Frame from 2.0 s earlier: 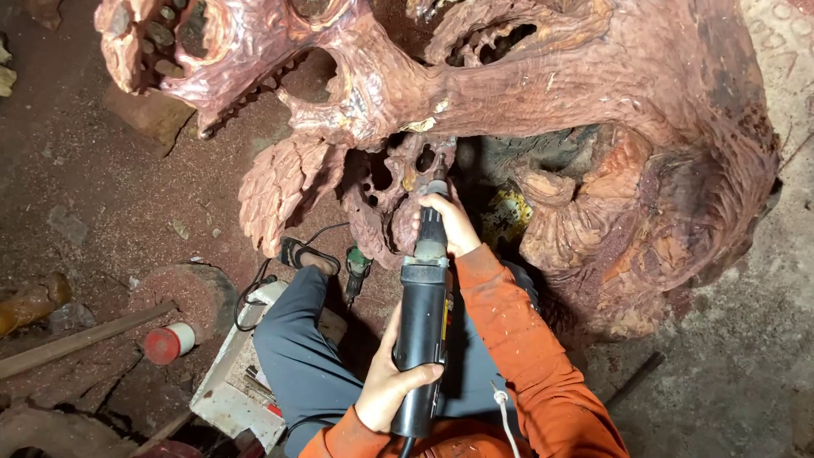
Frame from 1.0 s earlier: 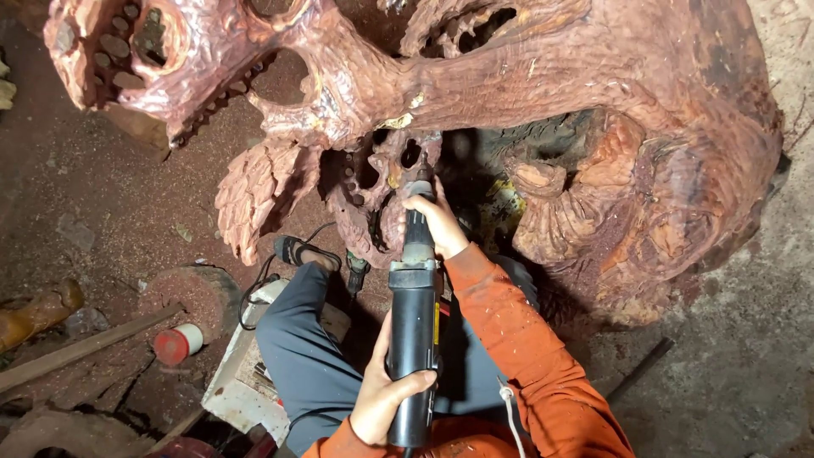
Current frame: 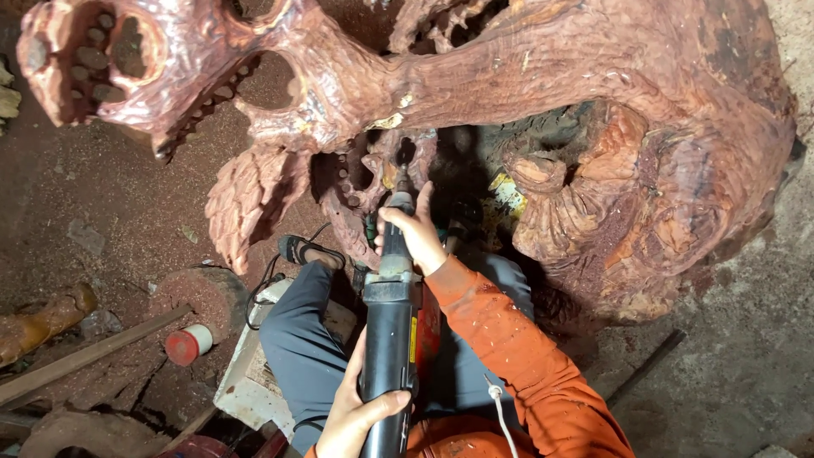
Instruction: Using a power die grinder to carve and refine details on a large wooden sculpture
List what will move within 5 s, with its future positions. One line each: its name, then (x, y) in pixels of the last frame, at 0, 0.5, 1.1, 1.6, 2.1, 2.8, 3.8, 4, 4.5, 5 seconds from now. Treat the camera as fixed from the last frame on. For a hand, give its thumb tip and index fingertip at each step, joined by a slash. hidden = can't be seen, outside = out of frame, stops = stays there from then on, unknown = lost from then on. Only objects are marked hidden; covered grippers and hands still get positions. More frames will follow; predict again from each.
black electric die grinder: (390, 321) (380, 313) (383, 312) (383, 311) (380, 318) (368, 312) (355, 300) (359, 305) (365, 289) (367, 288)
left hand: (408, 390)/(372, 322) (393, 382)/(362, 312) (390, 382)/(365, 305) (392, 382)/(369, 306) (393, 388)/(364, 314) (385, 382)/(348, 305) (362, 365)/(335, 290) (369, 368)/(344, 292) (378, 355)/(350, 275) (387, 360)/(357, 282)
right hand: (382, 210)/(435, 182) (381, 204)/(433, 176) (394, 200)/(414, 184) (389, 201)/(408, 186) (384, 204)/(400, 202) (371, 197)/(370, 209) (371, 188)/(373, 195) (374, 188)/(376, 198) (380, 180)/(378, 188) (375, 183)/(375, 189)

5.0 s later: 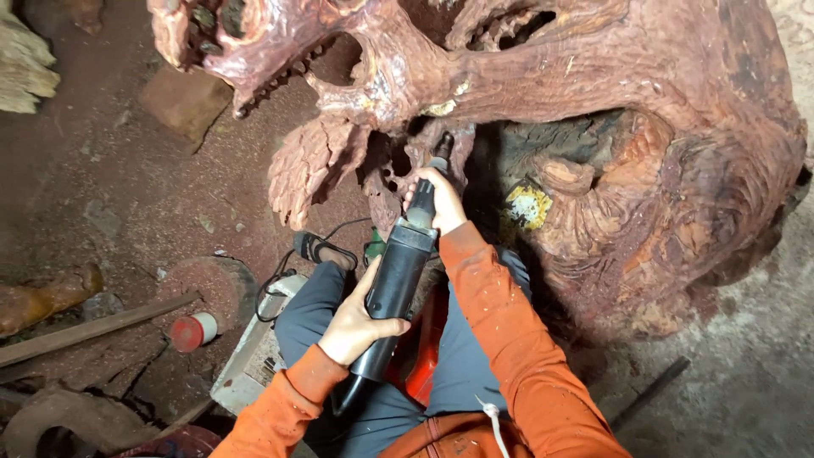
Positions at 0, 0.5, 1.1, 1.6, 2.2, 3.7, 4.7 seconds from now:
black electric die grinder: (399, 266) (389, 262) (386, 261) (387, 264) (386, 267) (393, 288) (399, 254)
left hand: (421, 327)/(393, 256) (397, 320)/(376, 246) (399, 322)/(378, 246) (397, 322)/(377, 247) (395, 323)/(376, 247) (399, 351)/(374, 270) (407, 314)/(382, 240)
right hand: (412, 172)/(411, 179) (413, 168)/(411, 176) (413, 168)/(411, 177) (413, 170)/(411, 178) (412, 174)/(411, 181) (417, 190)/(414, 196) (425, 159)/(418, 165)

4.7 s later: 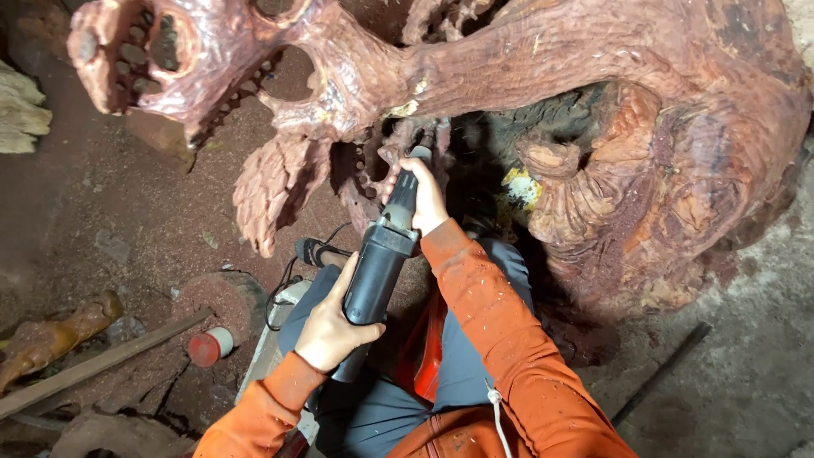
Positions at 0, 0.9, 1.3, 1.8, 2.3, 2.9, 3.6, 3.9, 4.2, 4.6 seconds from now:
left hand: (389, 327)/(359, 252) (374, 336)/(349, 260) (384, 334)/(357, 258) (392, 338)/(362, 264) (397, 334)/(365, 256) (401, 338)/(367, 264) (390, 329)/(361, 251) (392, 331)/(363, 251) (383, 338)/(357, 258) (383, 340)/(356, 264)
right hand: (397, 161)/(392, 168) (389, 172)/(390, 183) (398, 167)/(399, 178) (392, 171)/(392, 183) (392, 168)/(393, 180) (386, 175)/(387, 182) (389, 171)/(391, 180) stops

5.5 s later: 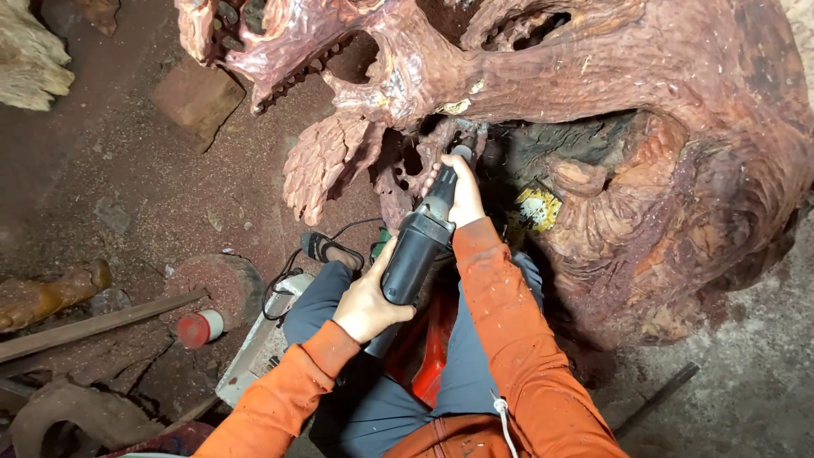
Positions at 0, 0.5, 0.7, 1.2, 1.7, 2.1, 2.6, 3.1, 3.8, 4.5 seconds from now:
black electric die grinder: (412, 253) (426, 266) (434, 265) (420, 271) (406, 264) (399, 264) (405, 256) (399, 263) (403, 263) (412, 271)
left hand: (421, 311)/(398, 235) (447, 321)/(409, 252) (460, 323)/(417, 258) (441, 328)/(407, 257) (427, 321)/(397, 247) (410, 322)/(387, 247) (420, 317)/(395, 241) (410, 323)/(387, 248) (418, 322)/(391, 246) (428, 330)/(392, 260)
right hand: (435, 158)/(433, 168) (430, 167)/(427, 175) (424, 171)/(423, 179) (426, 172)/(424, 180) (421, 168)/(418, 177) (419, 170)/(418, 180) (422, 162)/(418, 173) (418, 167)/(417, 176) (420, 168)/(418, 178) (412, 175)/(413, 185)

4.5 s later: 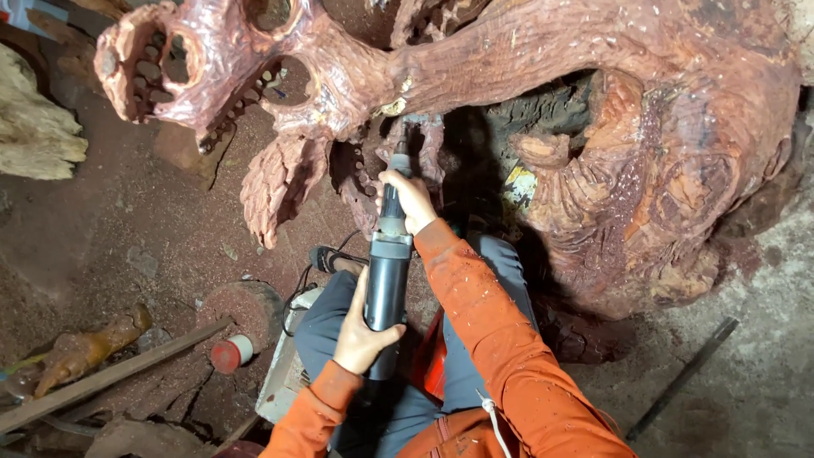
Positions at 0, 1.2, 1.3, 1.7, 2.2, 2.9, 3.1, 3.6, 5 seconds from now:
left hand: (407, 326)/(366, 262) (407, 332)/(369, 270) (415, 334)/(372, 275) (400, 326)/(363, 260) (391, 329)/(358, 264) (399, 326)/(364, 260) (401, 319)/(364, 252) (412, 317)/(368, 253) (419, 312)/(374, 247)

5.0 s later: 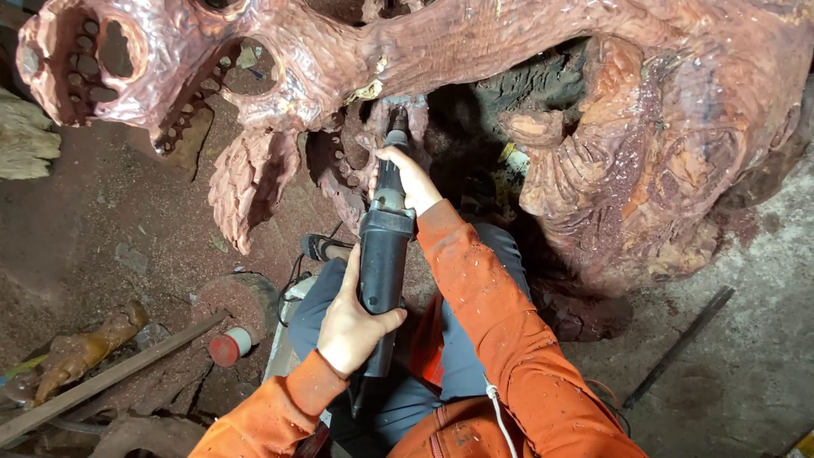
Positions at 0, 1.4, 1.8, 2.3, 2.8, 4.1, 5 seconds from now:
black electric die grinder: (384, 252) (379, 256) (381, 263) (385, 242) (397, 241) (412, 243) (395, 251)
left hand: (408, 313)/(358, 245) (396, 316)/(355, 247) (402, 321)/(358, 254) (397, 299)/(355, 229) (414, 306)/(364, 237) (438, 307)/(375, 240) (421, 312)/(365, 245)
right hand: (371, 155)/(371, 167) (370, 159)/(375, 167) (372, 163)/(375, 172) (374, 143)/(377, 153) (380, 145)/(382, 159) (386, 150)/(384, 161) (378, 154)/(379, 165)

